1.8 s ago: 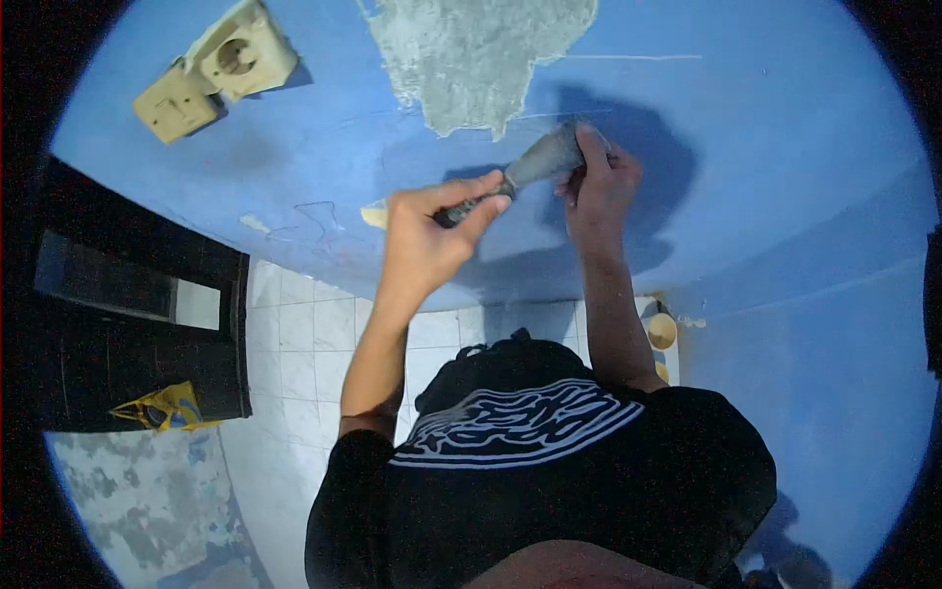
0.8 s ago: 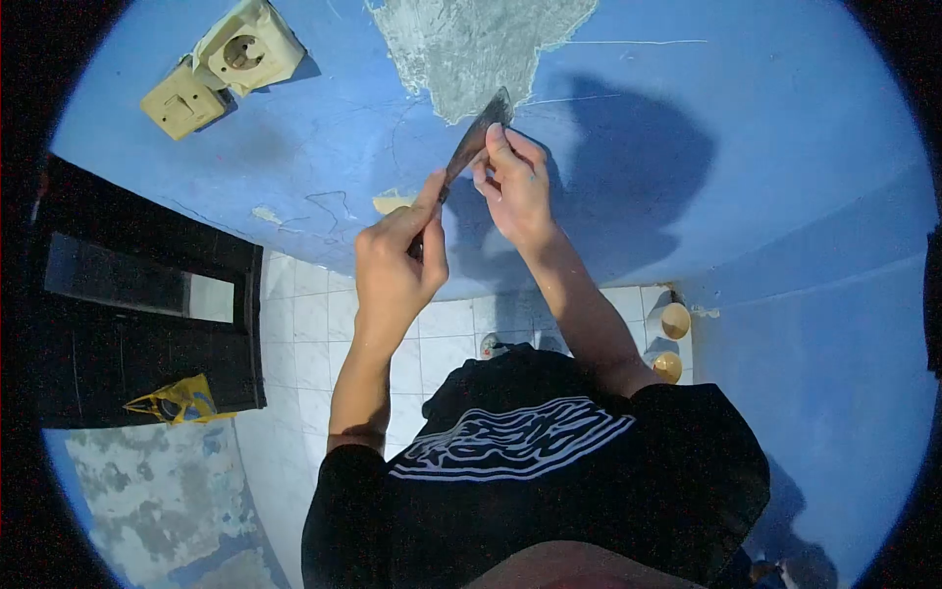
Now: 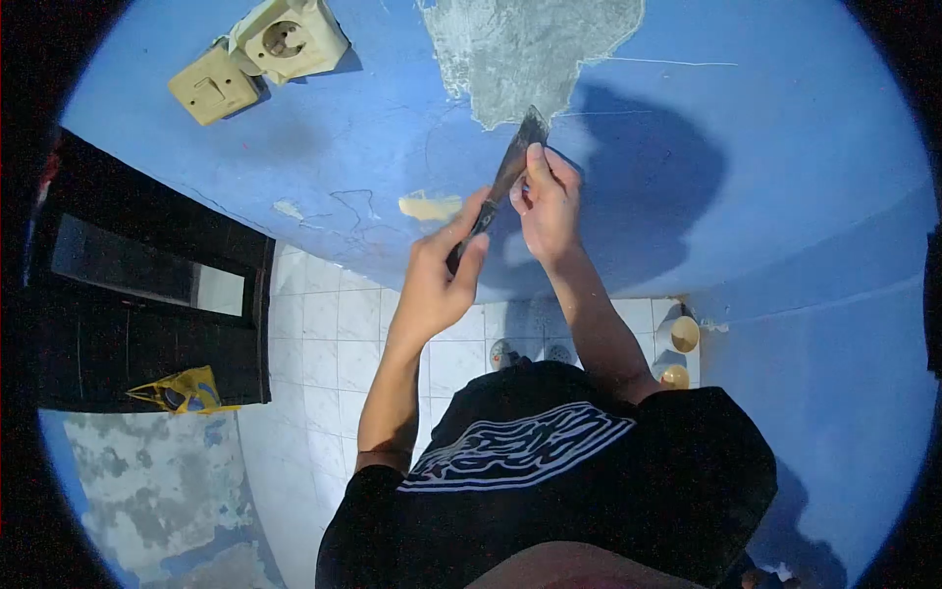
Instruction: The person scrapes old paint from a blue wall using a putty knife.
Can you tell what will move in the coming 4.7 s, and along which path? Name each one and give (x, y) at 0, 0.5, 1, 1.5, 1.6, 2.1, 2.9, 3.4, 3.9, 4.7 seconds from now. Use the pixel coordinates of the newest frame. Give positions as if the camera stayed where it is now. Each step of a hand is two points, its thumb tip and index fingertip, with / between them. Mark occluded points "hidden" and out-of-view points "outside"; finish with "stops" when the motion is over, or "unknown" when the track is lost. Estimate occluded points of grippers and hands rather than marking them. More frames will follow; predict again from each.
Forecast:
metal putty knife with black handle: (499, 188) (501, 189) (483, 209) (494, 216) (495, 217) (483, 210) (486, 201) (493, 202) (495, 210) (515, 211)
left hand: (479, 233)/(482, 193) (488, 228)/(463, 176) (483, 267)/(458, 190) (511, 153)/(498, 171) (513, 146)/(498, 162) (521, 134)/(498, 147) (523, 134)/(497, 149) (526, 126)/(501, 147) (527, 132)/(500, 156) (526, 125)/(504, 158)
right hand: (538, 144)/(517, 169) (549, 129)/(516, 142) (545, 141)/(510, 187) (510, 210)/(473, 235) (514, 215)/(473, 246) (491, 197)/(458, 221) (493, 195)/(449, 214) (501, 200)/(468, 219) (503, 206)/(473, 228) (513, 209)/(487, 226)

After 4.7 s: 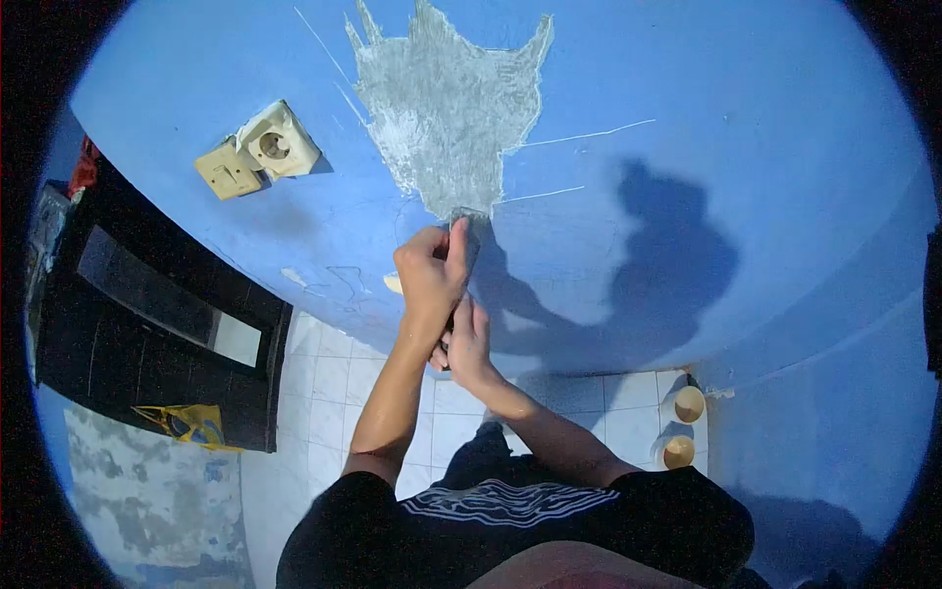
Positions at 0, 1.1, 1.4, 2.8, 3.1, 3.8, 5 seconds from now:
metal putty knife with black handle: (461, 289) (469, 279) (479, 276) (493, 279) (492, 280) (488, 274) (495, 272)
left hand: (463, 213)/(450, 242) (465, 215)/(453, 249) (478, 208)/(464, 245) (471, 211)/(469, 259) (478, 229)/(475, 268) (483, 234)/(491, 239) (491, 227)/(499, 234)
right hand: (462, 287)/(441, 302) (467, 289)/(451, 307) (486, 283)/(467, 300) (495, 280)/(482, 303) (496, 287)/(482, 310) (492, 290)/(481, 289) (499, 292)/(490, 284)

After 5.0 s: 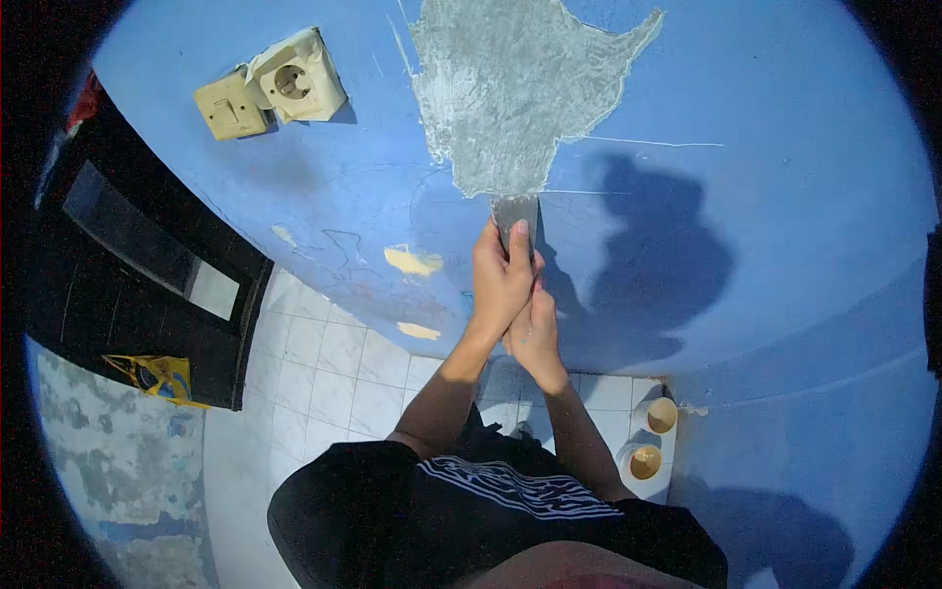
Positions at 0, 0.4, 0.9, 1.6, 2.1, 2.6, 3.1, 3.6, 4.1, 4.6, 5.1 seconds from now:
metal putty knife with black handle: (517, 265) (519, 259) (516, 261) (515, 257) (514, 256) (517, 260) (517, 248) (519, 245) (519, 247) (506, 241) (501, 242)
left hand: (525, 218)/(529, 226) (528, 212)/(532, 221) (529, 211)/(533, 219) (531, 209)/(533, 221) (527, 202)/(525, 221) (531, 207)/(532, 225) (530, 196)/(532, 211) (535, 193)/(531, 207) (532, 194)/(534, 207) (530, 186)/(526, 206) (531, 183)/(520, 202)
right hand: (515, 286)/(505, 276) (509, 283)/(499, 274) (511, 276)/(497, 282) (510, 272)/(491, 269) (503, 266)/(489, 271) (515, 274)/(501, 271) (509, 264)/(494, 279) (505, 263)/(495, 264) (508, 266)/(497, 260) (486, 259)/(477, 258) (482, 252)/(478, 244)

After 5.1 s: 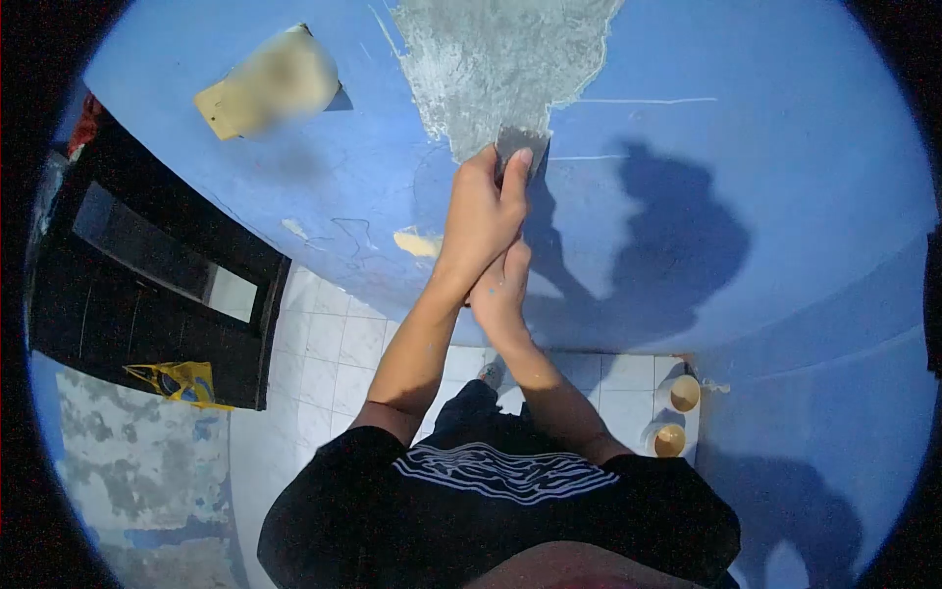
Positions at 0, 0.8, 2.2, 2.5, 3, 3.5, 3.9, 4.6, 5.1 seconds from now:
metal putty knife with black handle: (503, 212) (500, 221) (647, 193) (647, 200) (593, 225) (561, 250) (558, 246) (549, 242) (558, 185)
left hand: (528, 150)/(519, 171) (394, 247)/(403, 233) (384, 370)/(385, 349) (621, 219)/(641, 239) (576, 236)/(592, 263) (553, 285)/(551, 244) (553, 278)/(543, 243) (548, 277)/(539, 242) (554, 225)/(545, 187)
right hand: (485, 224)/(482, 218) (501, 220)/(472, 233) (647, 124)/(646, 143) (647, 126)/(645, 146) (605, 153)/(609, 160) (584, 177)/(574, 204) (569, 169)/(573, 207) (566, 168)/(558, 193) (579, 105)/(571, 130)

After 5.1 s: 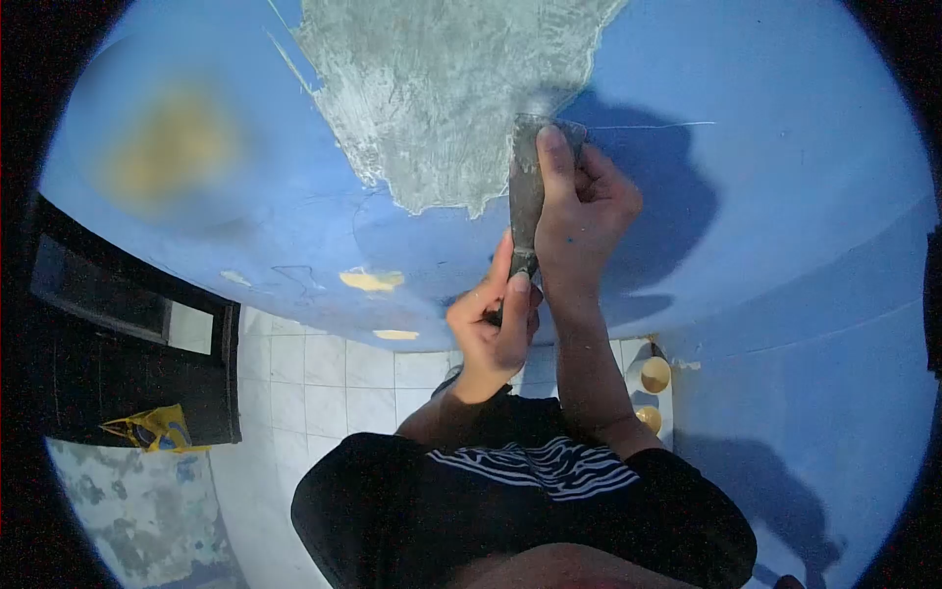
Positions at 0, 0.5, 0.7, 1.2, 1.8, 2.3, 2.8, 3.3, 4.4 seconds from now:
metal putty knife with black handle: (524, 233) (517, 281) (516, 282) (514, 290) (515, 287) (518, 286) (516, 284) (520, 284) (526, 277)
left hand: (521, 277)/(508, 230) (519, 313)/(502, 274) (515, 319)/(499, 281) (513, 332)/(505, 293) (513, 330)/(498, 289) (520, 325)/(503, 286) (522, 322)/(505, 283) (523, 320)/(506, 282) (525, 313)/(508, 275)
right hand: (550, 134)/(539, 165) (533, 197)/(548, 249) (533, 203)/(547, 256) (532, 206)/(521, 237) (531, 204)/(524, 238) (528, 205)/(531, 246) (531, 203)/(535, 246) (540, 199)/(540, 245) (533, 197)/(526, 229)

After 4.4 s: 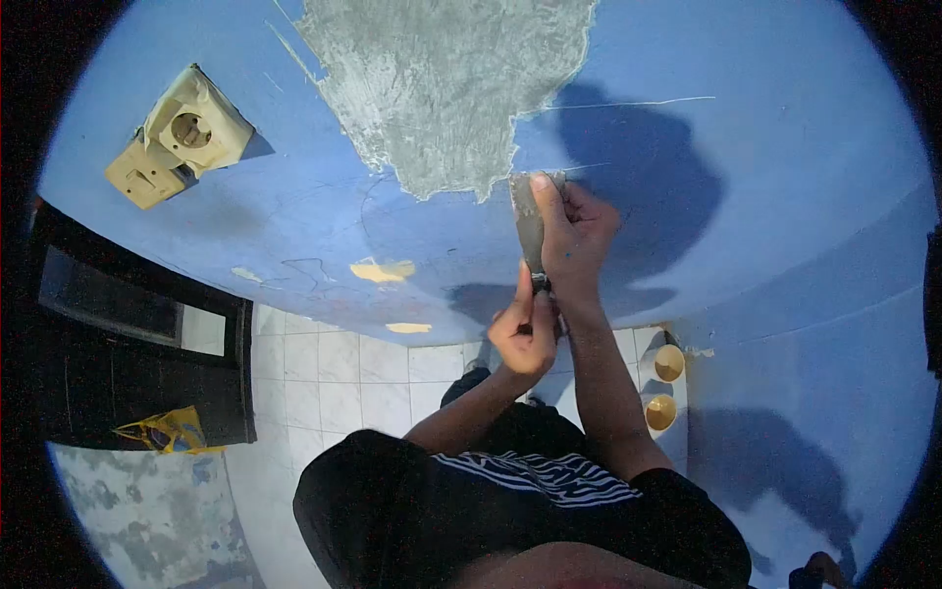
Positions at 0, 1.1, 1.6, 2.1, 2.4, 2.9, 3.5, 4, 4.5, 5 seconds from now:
metal putty knife with black handle: (536, 259) (530, 245) (522, 264) (505, 263) (498, 259) (500, 270) (498, 256) (522, 260) (524, 261) (541, 266)
left hand: (536, 296)/(518, 259) (530, 286)/(513, 248) (521, 301)/(507, 264) (506, 299)/(493, 260) (500, 299)/(487, 260) (502, 308)/(487, 269) (496, 294)/(482, 259) (524, 296)/(507, 261) (524, 299)/(506, 249) (546, 301)/(520, 256)
right hand: (539, 179)/(533, 211) (539, 174)/(536, 208) (535, 196)/(554, 243) (520, 186)/(539, 236) (513, 187)/(531, 236) (513, 192)/(537, 245) (516, 182)/(529, 235) (535, 183)/(548, 233) (539, 188)/(545, 226) (544, 194)/(559, 230)

